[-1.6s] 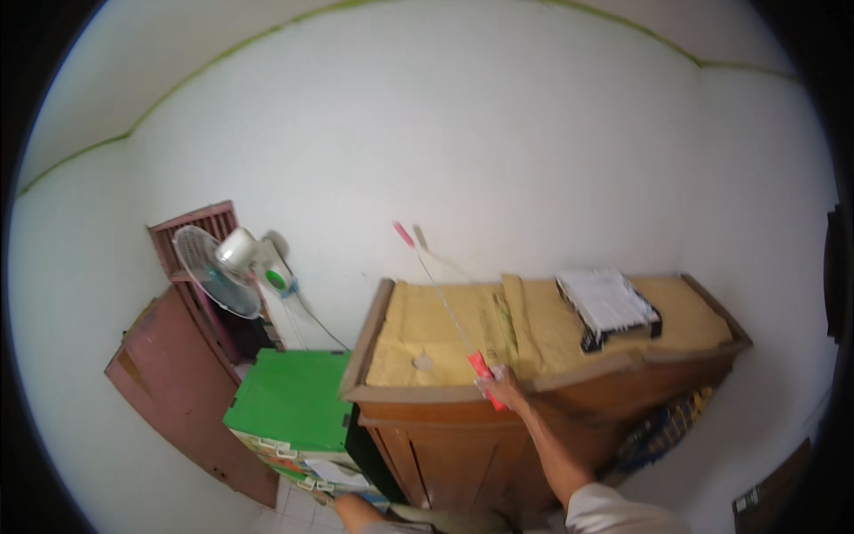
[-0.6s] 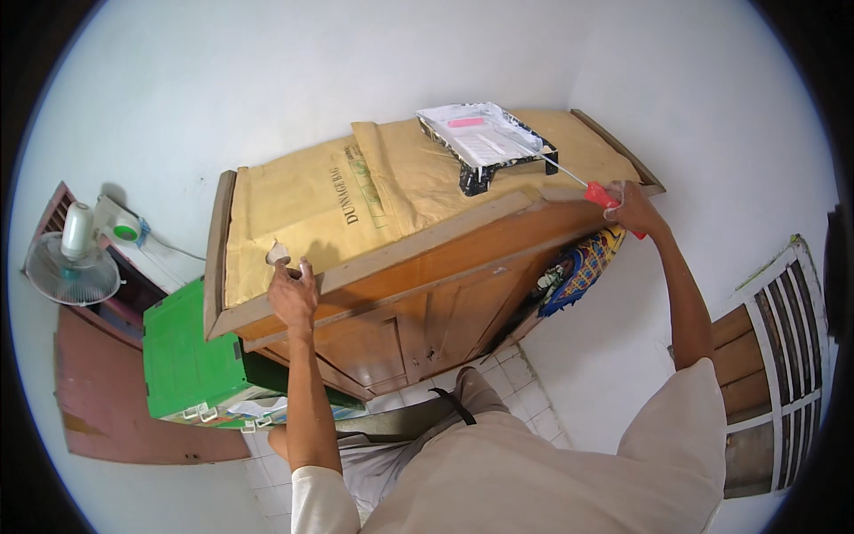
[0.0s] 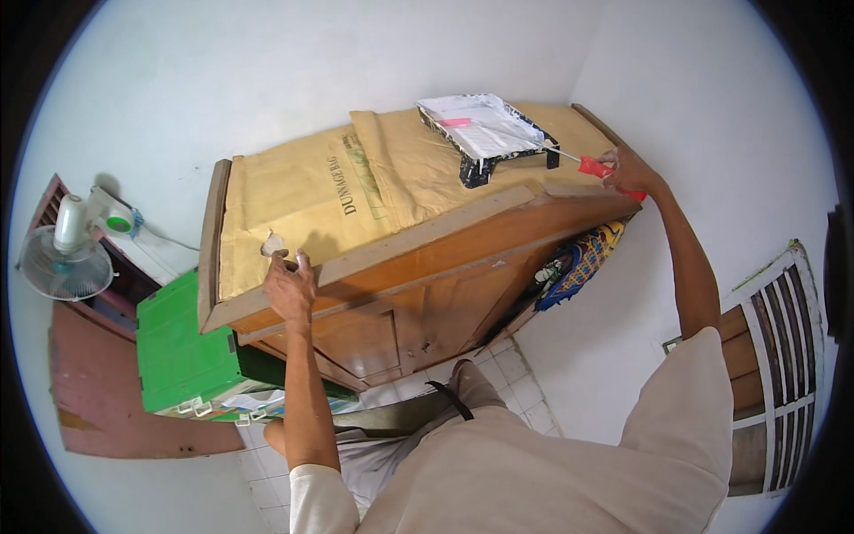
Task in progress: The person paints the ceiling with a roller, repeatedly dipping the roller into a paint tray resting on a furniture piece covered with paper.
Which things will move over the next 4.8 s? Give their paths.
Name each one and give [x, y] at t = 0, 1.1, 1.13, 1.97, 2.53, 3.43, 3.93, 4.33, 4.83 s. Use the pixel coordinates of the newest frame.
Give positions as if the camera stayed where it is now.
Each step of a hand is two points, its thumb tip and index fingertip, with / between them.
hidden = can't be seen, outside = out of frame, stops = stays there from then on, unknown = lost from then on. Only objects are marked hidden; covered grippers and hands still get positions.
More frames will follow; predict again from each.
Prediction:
paint roller with red handle: [550, 148] [555, 129] [554, 130] [551, 129] [580, 151] [570, 178] [567, 197] [563, 204] [559, 205]
left hand: [300, 253]/[287, 254] [301, 255]/[288, 256] [301, 254]/[288, 255] [302, 255]/[287, 255] [302, 254]/[289, 255] [308, 260]/[292, 254] [310, 261]/[295, 256] [310, 256]/[298, 255] [314, 251]/[304, 256]
right hand: [609, 178]/[600, 155] [616, 163]/[606, 148] [613, 161]/[604, 147] [613, 155]/[601, 140] [645, 190]/[635, 169] [622, 242]/[621, 213] [604, 266]/[610, 250] [590, 272]/[596, 263] [576, 283]/[580, 282]

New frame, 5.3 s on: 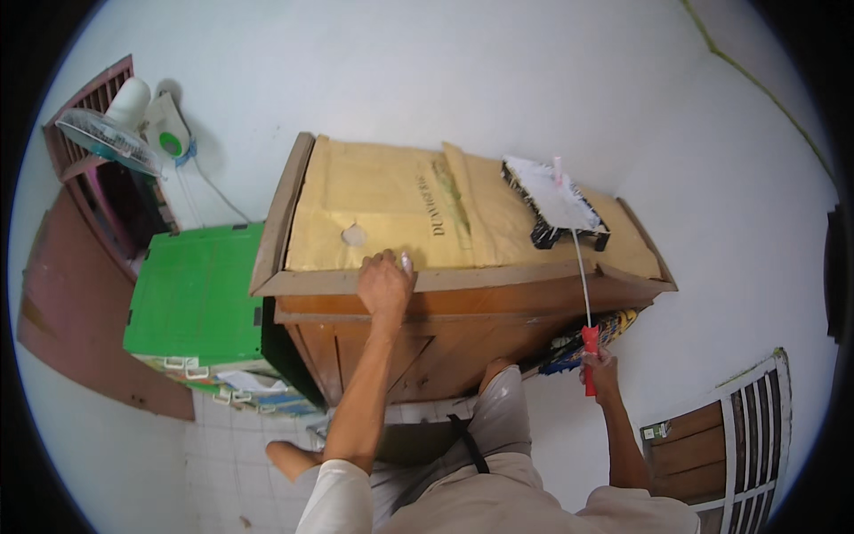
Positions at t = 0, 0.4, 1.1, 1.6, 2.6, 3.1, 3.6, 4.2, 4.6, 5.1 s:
paint roller with red handle: [583, 278] [579, 275] [578, 277] [579, 277] [689, 1] hidden hidden hidden hidden hidden
left hand: [404, 258]/[391, 267] [402, 259]/[389, 268] [405, 268]/[391, 265] [308, 188]/[283, 185] [297, 177]/[282, 196] [303, 177]/[286, 194] [302, 177]/[285, 195] [304, 180]/[285, 196] stops
right hand: [585, 353]/[585, 355] [576, 349]/[575, 353] [573, 352]/[572, 356] [565, 354]/[561, 361] [675, 32]/[651, 42] [747, 36]/[720, 48] unknown

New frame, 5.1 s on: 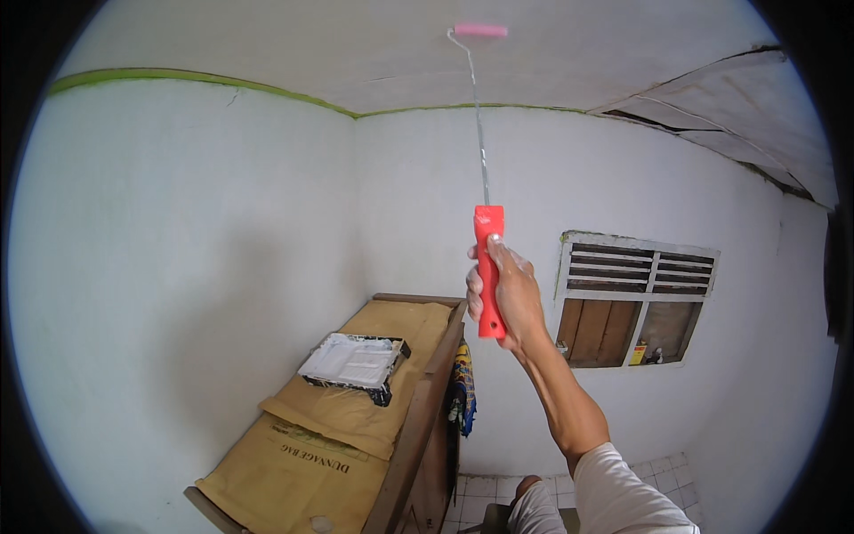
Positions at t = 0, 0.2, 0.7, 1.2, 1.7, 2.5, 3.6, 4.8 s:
paint roller with red handle: [484, 178] [470, 164] [457, 155] [446, 183] [443, 189] [419, 185] [394, 206] [528, 209]
right hand: [493, 234]/[473, 257] [473, 206]/[457, 228] [458, 199]/[438, 223] [444, 261]/[421, 285] [437, 287]/[410, 309] [406, 300]/[381, 316] [377, 426]/[351, 419] [500, 436]/[448, 433]

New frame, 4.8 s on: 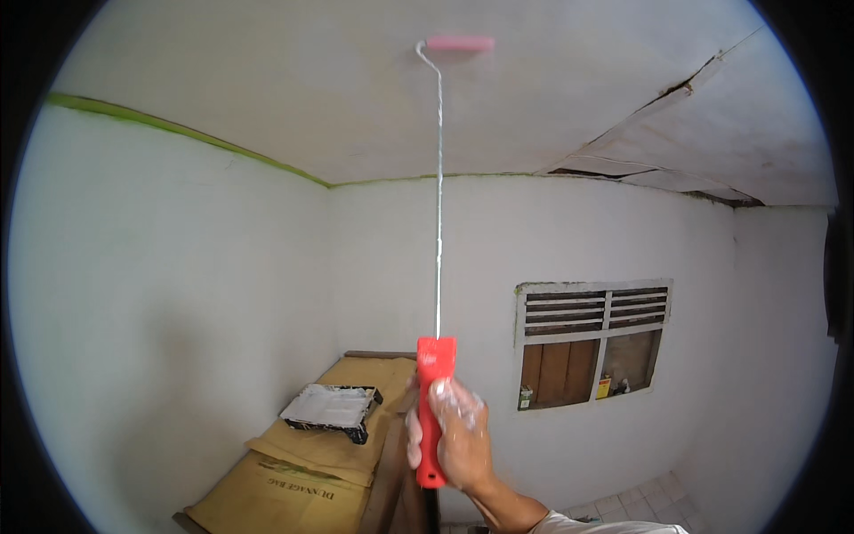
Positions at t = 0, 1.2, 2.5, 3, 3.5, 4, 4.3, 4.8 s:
paint roller with red handle: [439, 260] [463, 246] [457, 231] [408, 237] [394, 235] [380, 245] [378, 253] [389, 370]
right hand: [435, 377]/[408, 387] [464, 298]/[444, 313] [461, 261]/[451, 274] [406, 274]/[394, 288] [385, 271]/[373, 282] [373, 292]/[359, 304] [368, 317]/[357, 322] [421, 436]/[421, 425]

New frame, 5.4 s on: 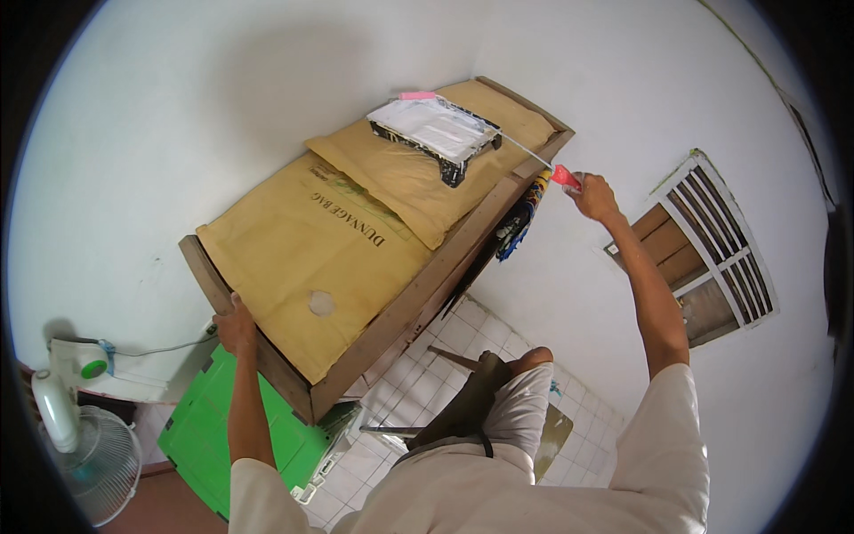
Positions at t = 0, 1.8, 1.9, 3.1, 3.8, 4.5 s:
paint roller with red handle: [520, 146] [542, 146] [548, 148] [525, 144] [532, 184] outside
right hand: [566, 187]/[573, 181] [597, 169]/[598, 157] [600, 170]/[602, 158] [582, 172]/[583, 161] [561, 254]/[556, 259] [644, 1]/outside

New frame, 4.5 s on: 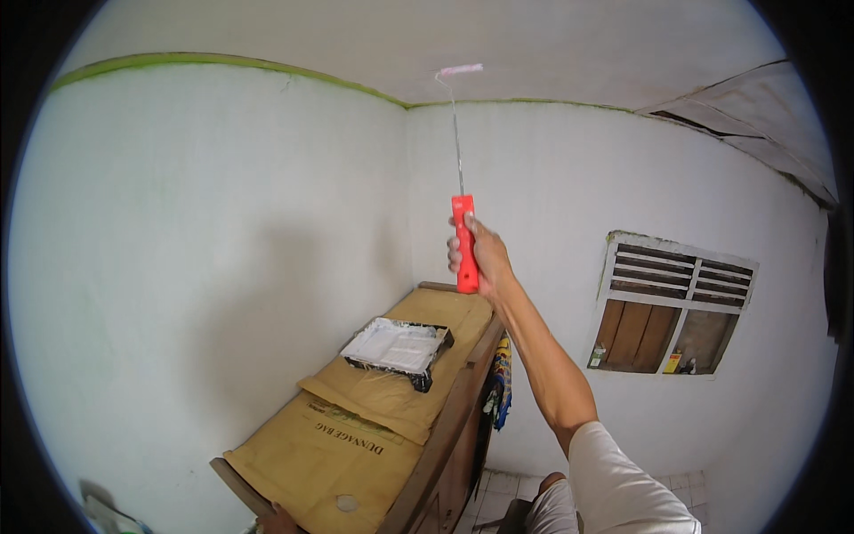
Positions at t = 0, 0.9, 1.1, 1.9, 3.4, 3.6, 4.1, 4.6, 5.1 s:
paint roller with red handle: [460, 174] [441, 153] [452, 135] [457, 152] [406, 179] [402, 172] [365, 190] [430, 127] [477, 134]
right hand: [467, 213]/[451, 223] [434, 187]/[420, 197] [447, 159]/[434, 170] [450, 194]/[430, 205] [388, 336]/[366, 327] [384, 308]/[360, 310] [353, 397]/[330, 360] [414, 214]/[394, 236] [475, 166]/[463, 177]

